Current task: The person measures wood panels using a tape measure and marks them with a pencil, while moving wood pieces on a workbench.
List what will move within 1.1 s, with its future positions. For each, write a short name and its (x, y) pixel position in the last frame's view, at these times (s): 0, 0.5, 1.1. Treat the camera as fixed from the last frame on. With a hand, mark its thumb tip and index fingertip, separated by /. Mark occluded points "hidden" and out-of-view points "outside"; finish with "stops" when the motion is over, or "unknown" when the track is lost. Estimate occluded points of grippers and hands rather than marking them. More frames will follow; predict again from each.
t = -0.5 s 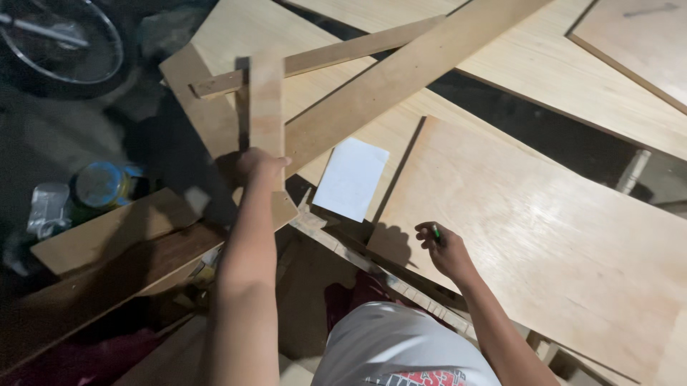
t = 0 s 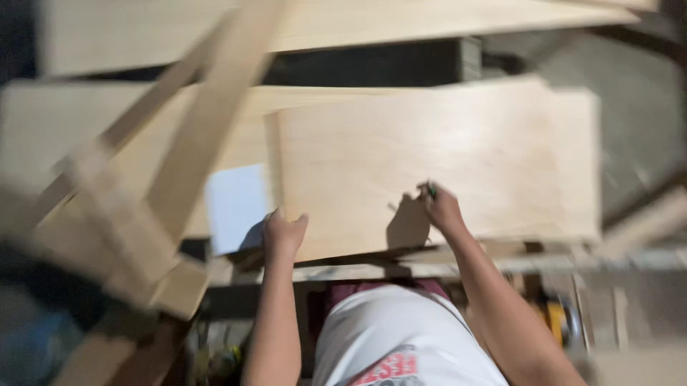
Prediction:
green pencil: (430, 191) (544, 190) (562, 166)
left hand: (303, 215)/(281, 208) (318, 205)/(276, 202) (287, 211)/(282, 217)
right hand: (424, 190)/(420, 189) (546, 190)/(549, 182) (554, 175)/(551, 185)

